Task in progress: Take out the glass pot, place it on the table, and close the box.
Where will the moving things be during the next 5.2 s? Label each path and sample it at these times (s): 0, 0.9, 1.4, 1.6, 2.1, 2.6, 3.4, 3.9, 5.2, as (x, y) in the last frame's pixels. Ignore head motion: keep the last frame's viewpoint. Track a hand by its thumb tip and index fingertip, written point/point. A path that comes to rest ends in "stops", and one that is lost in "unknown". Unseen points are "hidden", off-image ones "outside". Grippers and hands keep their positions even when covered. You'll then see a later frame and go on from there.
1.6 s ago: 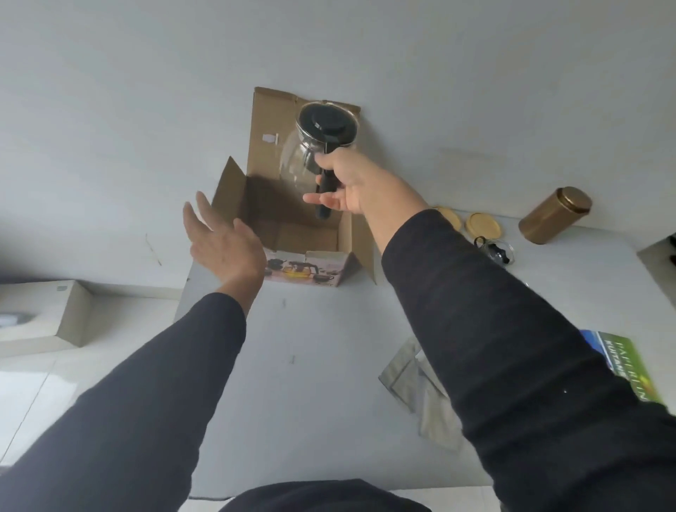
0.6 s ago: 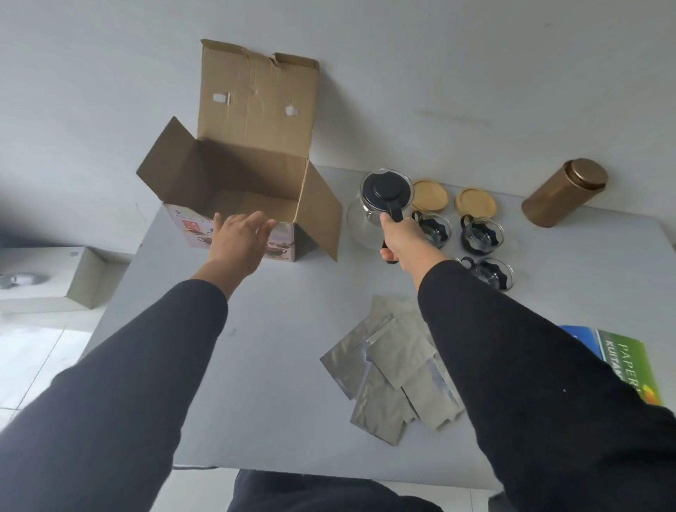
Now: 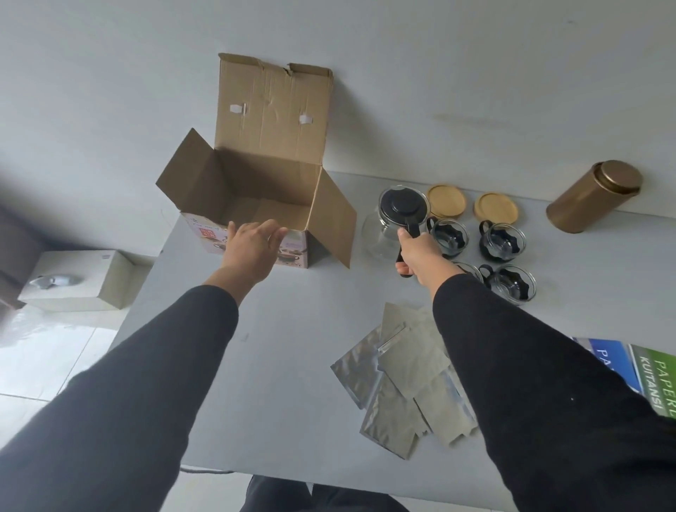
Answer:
red cardboard box: (259, 204) (240, 197) (223, 195) (229, 194) (247, 193) (223, 185) (221, 203) (220, 201) (220, 196)
left hand: (280, 226)/(273, 238) (148, 199)/(150, 189) (163, 193)/(172, 200) (165, 168)/(175, 177) (166, 85)/(185, 109) (126, 95)/(151, 106) (150, 203)/(160, 195) (148, 200)/(156, 197) (155, 203)/(162, 206)
right hand: (403, 228)/(407, 242) (295, 224)/(289, 240) (274, 208)/(276, 208) (272, 196)/(271, 195) (293, 113)/(304, 134) (296, 108)/(285, 126) (278, 222)/(277, 202) (275, 219)/(275, 210) (227, 234)/(225, 219)

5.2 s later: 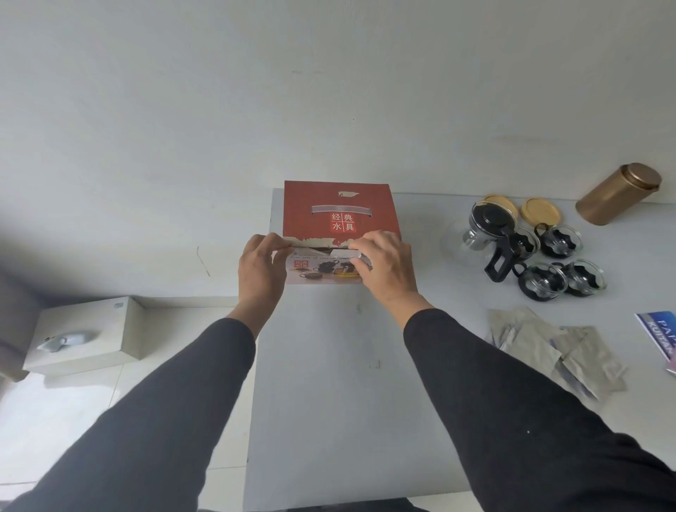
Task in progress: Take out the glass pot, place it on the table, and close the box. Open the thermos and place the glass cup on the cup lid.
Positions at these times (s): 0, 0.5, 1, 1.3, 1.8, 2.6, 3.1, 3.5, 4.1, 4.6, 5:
red cardboard box: (338, 231) (337, 229) (337, 228) (338, 228) (334, 225) (330, 196) (319, 195) stops
left hand: (285, 247)/(291, 248) (284, 246)/(289, 248) (285, 244)/(286, 247) (284, 244)/(286, 246) (290, 240)/(283, 228) (281, 198)/(287, 187) (348, 181)/(347, 164) (525, 222)/(523, 209) (627, 254)/(614, 240) (658, 227)/(636, 206) (642, 214)/(603, 188)
right hand: (355, 267)/(354, 253) (358, 248)/(357, 252) (357, 253)/(356, 253) (354, 256)/(354, 253) (351, 241)/(382, 208) (352, 199)/(370, 172) (428, 195)/(445, 173) (631, 236)/(632, 222) outside outside (645, 177)/(649, 166)

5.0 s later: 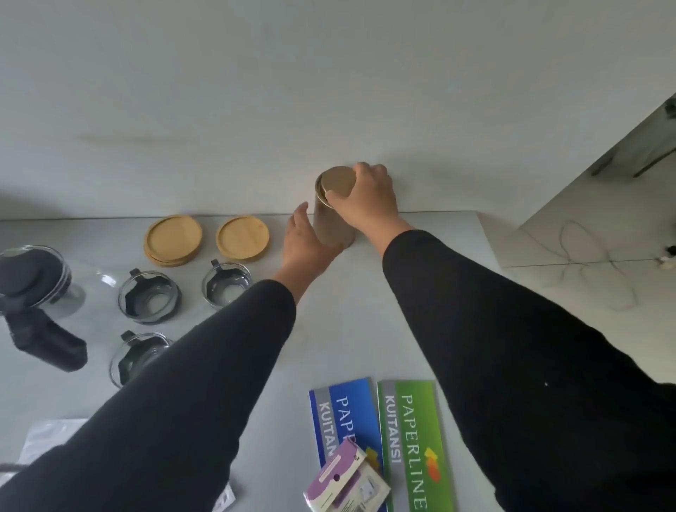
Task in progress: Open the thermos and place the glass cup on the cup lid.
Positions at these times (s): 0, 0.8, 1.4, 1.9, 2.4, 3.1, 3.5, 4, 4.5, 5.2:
bronze thermos lid: (337, 184) (339, 178) (356, 277) (347, 290) (356, 291) stops
glass cup with black handle: (227, 285) (227, 285) (227, 285) (227, 285) (227, 285) (227, 285) (214, 289) (236, 298) (245, 360) (154, 377)
left hand: (346, 242)/(304, 202) (362, 222)/(326, 196) (320, 270)/(309, 245) (317, 279)/(305, 258) (191, 323)/(189, 303) (133, 383)/(39, 366) (147, 402)/(49, 358) (150, 406)/(58, 354) (147, 412)/(57, 356) (154, 403)/(67, 354)
right hand: (330, 188)/(353, 169) (330, 182)/(348, 167) (339, 285)/(368, 266) (333, 300)/(361, 272) (255, 321)/(287, 293) (206, 325)/(233, 292) (206, 298)/(236, 254) (241, 298)/(265, 258) (267, 341)/(296, 293) (216, 252)/(247, 220)

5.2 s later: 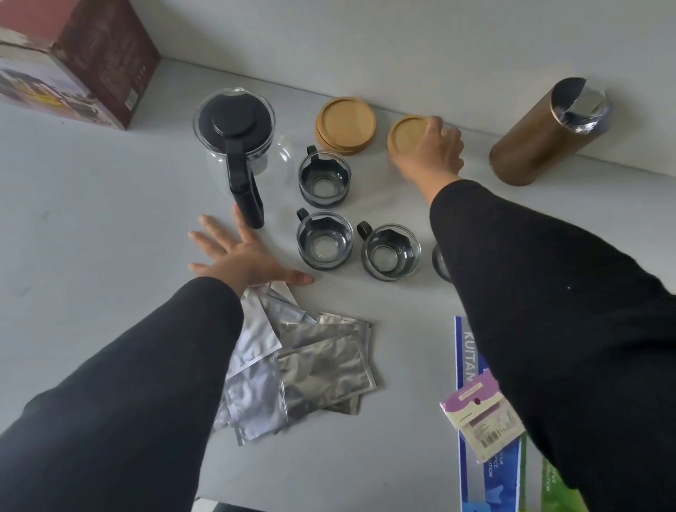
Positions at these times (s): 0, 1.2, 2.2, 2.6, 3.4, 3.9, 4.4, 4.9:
glass cup with black handle: (445, 262) (445, 262) (467, 208) (423, 133) stops
glass cup with black handle: (390, 252) (390, 252) (390, 252) (390, 252) (390, 252) (386, 251) (412, 202) (403, 193)
round bamboo cup lid: (411, 137) (399, 193) (399, 202) stops
right hand: (390, 152)/(429, 124) (376, 203)/(426, 169) (432, 213)/(460, 170) (409, 154)/(434, 99) (408, 152)/(446, 118) (357, 260)/(396, 218) (384, 213)/(430, 164) (377, 207)/(416, 156)

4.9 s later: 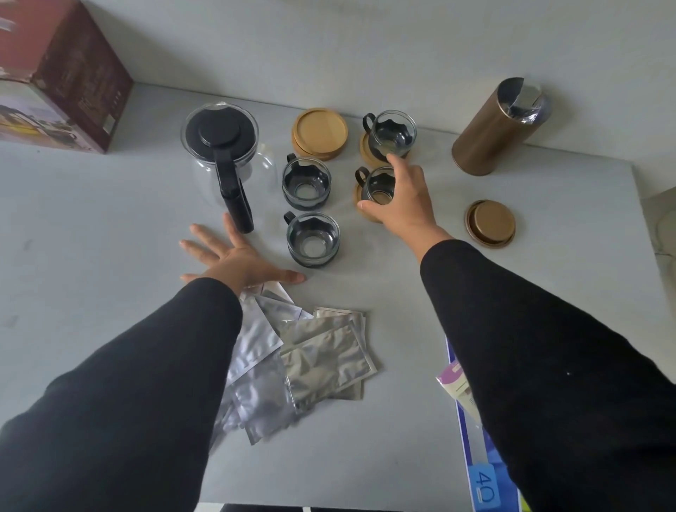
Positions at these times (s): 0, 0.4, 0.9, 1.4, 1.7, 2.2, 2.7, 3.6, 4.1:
glass cup with black handle: (306, 183) (306, 183) (303, 177) (336, 155) (391, 234) (390, 273) (380, 278) stops
round bamboo cup lid: (321, 131) (321, 131) (321, 131) (321, 131) (321, 131) (321, 131) (321, 131) (314, 125) (317, 184)
right hand: (358, 204)/(388, 155) (361, 188)/(388, 153) (273, 190)/(313, 152) (311, 174)/(354, 130) (364, 249)/(416, 207) (368, 285)/(415, 242) (331, 184)/(360, 146) (298, 143)/(326, 109) (295, 195)/(331, 153)

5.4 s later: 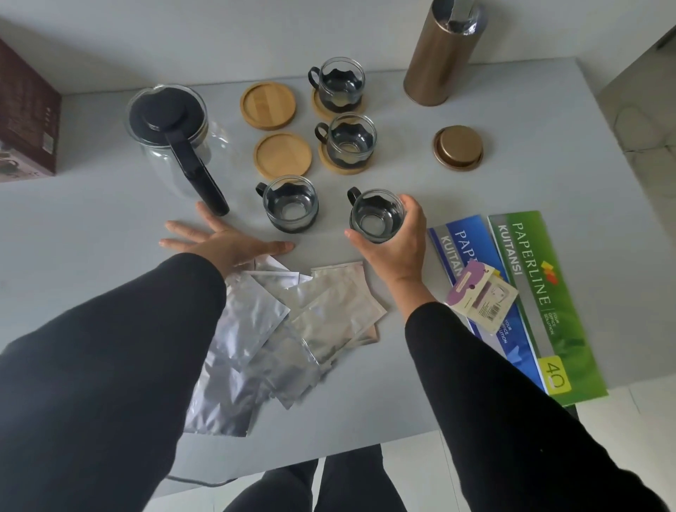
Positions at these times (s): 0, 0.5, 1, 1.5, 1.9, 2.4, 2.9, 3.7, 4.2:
glass cup with black handle: (376, 215) (345, 132) (258, 76) (261, 87) (264, 92) stops
glass cup with black handle: (290, 203) (290, 203) (290, 203) (290, 203) (290, 203) (290, 203) (291, 197) (281, 146) (281, 145)
right hand: (348, 230)/(397, 199) (313, 152)/(367, 116) (233, 98)/(275, 64) (242, 107)/(280, 74) (241, 75)/(290, 40) (266, 209)/(312, 150) (271, 221)/(312, 156) (261, 162)/(295, 114) (260, 161)/(296, 109)

